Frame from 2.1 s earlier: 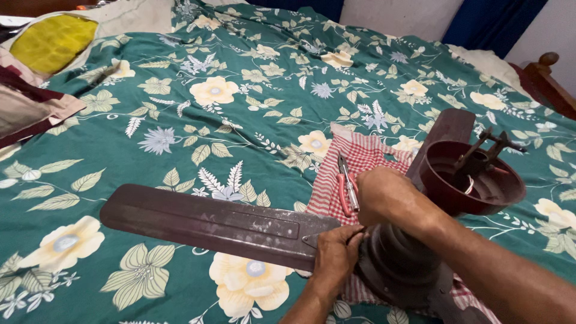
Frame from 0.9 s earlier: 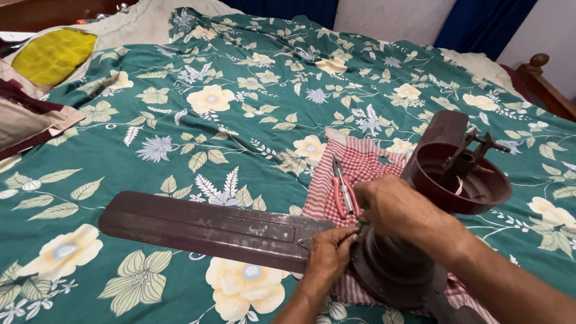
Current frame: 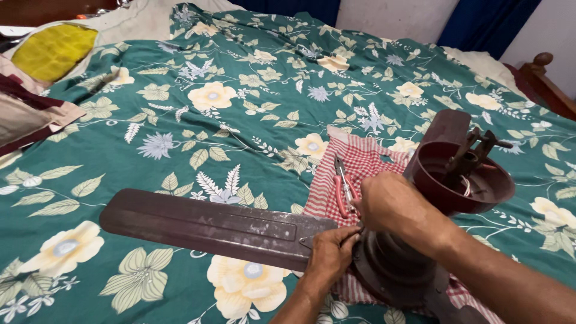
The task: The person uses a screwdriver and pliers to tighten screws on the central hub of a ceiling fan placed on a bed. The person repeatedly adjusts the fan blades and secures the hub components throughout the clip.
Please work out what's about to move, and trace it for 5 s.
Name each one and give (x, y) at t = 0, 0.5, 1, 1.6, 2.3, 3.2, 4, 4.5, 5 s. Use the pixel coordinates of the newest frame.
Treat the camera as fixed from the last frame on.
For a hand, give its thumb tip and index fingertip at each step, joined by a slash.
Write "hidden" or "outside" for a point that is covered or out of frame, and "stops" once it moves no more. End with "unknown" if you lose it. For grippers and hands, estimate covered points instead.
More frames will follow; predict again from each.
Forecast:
left hand: (356, 235)/(359, 225) (347, 240)/(358, 228) (336, 219)/(335, 206) (344, 223)/(347, 214) (350, 236)/(353, 224) (353, 238)/(357, 230) stops
right hand: (353, 203)/(376, 204) (378, 213)/(377, 220) (387, 227)/(377, 227) (376, 218)/(379, 222) (375, 227)/(356, 219) (380, 226)/(369, 222) (383, 226)/(385, 227) (363, 217)/(368, 215) (366, 218)/(377, 215)

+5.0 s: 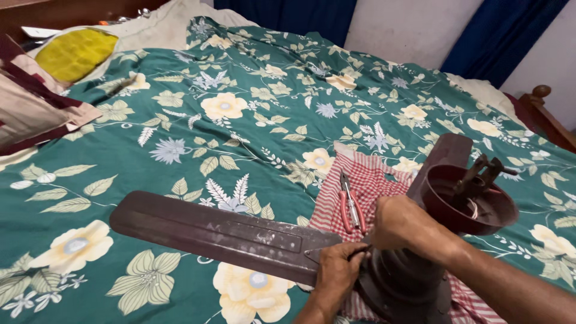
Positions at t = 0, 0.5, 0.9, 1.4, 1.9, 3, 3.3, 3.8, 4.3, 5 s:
left hand: (364, 252)/(368, 243) (366, 251)/(366, 243) (367, 250)/(368, 242) (366, 249)/(369, 242) (367, 251)/(369, 243) (372, 260)/(371, 239) (366, 257)/(372, 240) (364, 258)/(370, 239) (355, 255)/(367, 235) (347, 225)/(345, 213)
right hand: (379, 231)/(390, 229) (385, 237)/(377, 233) (387, 244)/(376, 231) (383, 237)/(387, 232) (389, 231)/(387, 233) (392, 233)/(389, 231) (387, 231)/(391, 228) (374, 220)/(393, 223) (395, 231)/(380, 226) (394, 234)/(387, 234)

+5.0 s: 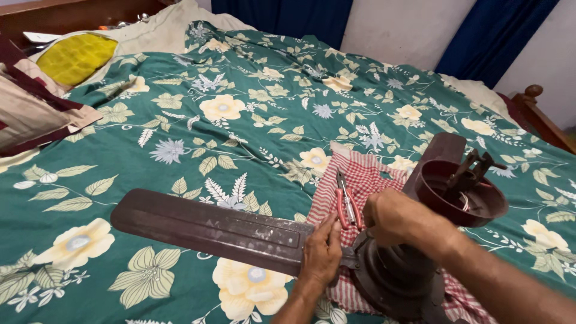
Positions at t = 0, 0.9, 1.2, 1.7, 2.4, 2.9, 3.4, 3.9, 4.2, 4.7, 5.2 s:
green-handled screwdriver: hidden (371, 231) (370, 232) (366, 232) (366, 229) (365, 236) (358, 210) (331, 203) (332, 207) (333, 213) (333, 213)
clear-handled tester screwdriver: (348, 206) (348, 206) (348, 206) (348, 206) (348, 206) (348, 206) (348, 206) hidden hidden hidden (365, 233)
left hand: (337, 223)/(335, 211) (344, 257)/(356, 240) (345, 254)/(357, 241) (350, 252)/(355, 243) (353, 250)/(354, 242) (356, 250)/(356, 242) (338, 233)/(338, 208) (331, 233)/(325, 208) (338, 244)/(333, 213) (342, 247)/(335, 210) (360, 262)/(359, 236)
right hand: (382, 231)/(376, 230) (386, 231)/(376, 230) (385, 229)/(384, 229) (378, 230)/(365, 224) (372, 231)/(368, 214) (365, 224)/(371, 220) (369, 220)/(356, 203) (333, 203)/(333, 198) (335, 206)/(348, 205) (349, 214)/(355, 204) (382, 231)/(370, 225)

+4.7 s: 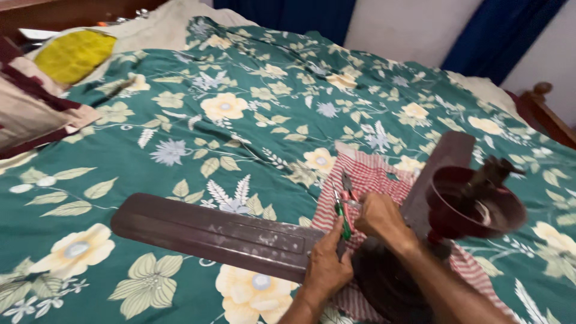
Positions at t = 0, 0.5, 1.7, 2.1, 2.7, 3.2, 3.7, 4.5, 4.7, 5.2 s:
clear-handled tester screwdriver: hidden (372, 238) (368, 244) hidden hidden hidden (359, 244) hidden hidden hidden
left hand: (347, 252)/(340, 214) (366, 267)/(365, 241) (364, 256)/(368, 244) (364, 252)/(364, 250) (365, 252)/(363, 253) (364, 252)/(364, 254) (361, 250)/(359, 249) (350, 253)/(348, 228) (344, 250)/(347, 229) (343, 251)/(346, 249)
right hand: (355, 217)/(360, 207) (389, 236)/(376, 229) (383, 240)/(382, 240) (376, 249)/(376, 239) (374, 252)/(372, 246) (379, 253)/(376, 246) (372, 250)/(361, 236) (371, 210)/(367, 199) (355, 209)/(357, 199) (330, 223)/(340, 213)

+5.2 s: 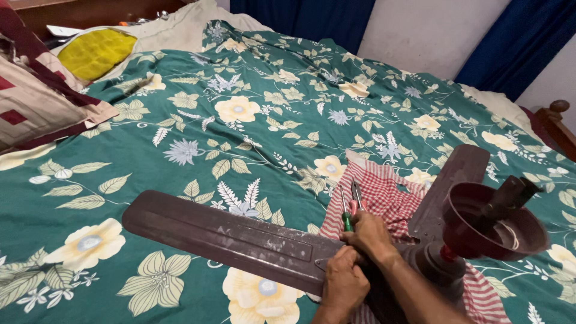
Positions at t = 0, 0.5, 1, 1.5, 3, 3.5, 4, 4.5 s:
red-handled pliers: (357, 202) (357, 205) (351, 196) (369, 205) (394, 268) (385, 265) (396, 268) hidden
left hand: (355, 265)/(359, 263) (353, 266)/(361, 263) (353, 266)/(360, 263) (359, 256)/(362, 247) (372, 279)/(376, 272) (367, 276)/(370, 270) (366, 278)/(374, 271) (383, 290)/(378, 270)
right hand: (342, 235)/(352, 224) (356, 215)/(366, 219) (349, 196)/(345, 208) (373, 216)/(361, 220) (402, 286)/(410, 255) (405, 281)/(393, 266) (408, 269)/(417, 254) (396, 266)/(400, 244)

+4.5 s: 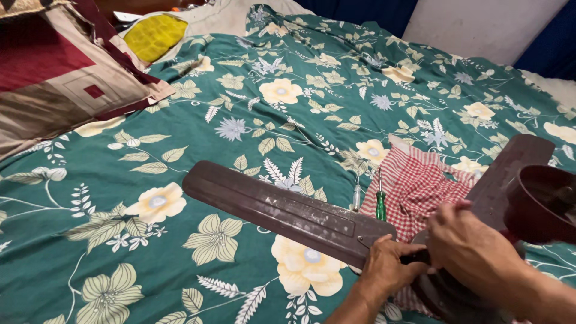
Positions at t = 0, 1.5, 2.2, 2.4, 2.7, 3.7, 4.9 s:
left hand: (432, 270)/(426, 251) (416, 238)/(405, 219) (409, 227)/(413, 226) (406, 225)/(415, 229) (421, 251)/(426, 246) (417, 244)/(422, 240) (408, 258)/(424, 250)
right hand: (448, 248)/(453, 227) (463, 279)/(455, 257) (443, 261)/(451, 246) (445, 264)/(450, 248) (457, 257)/(468, 244) (462, 254)/(476, 244) (449, 260)/(463, 245)

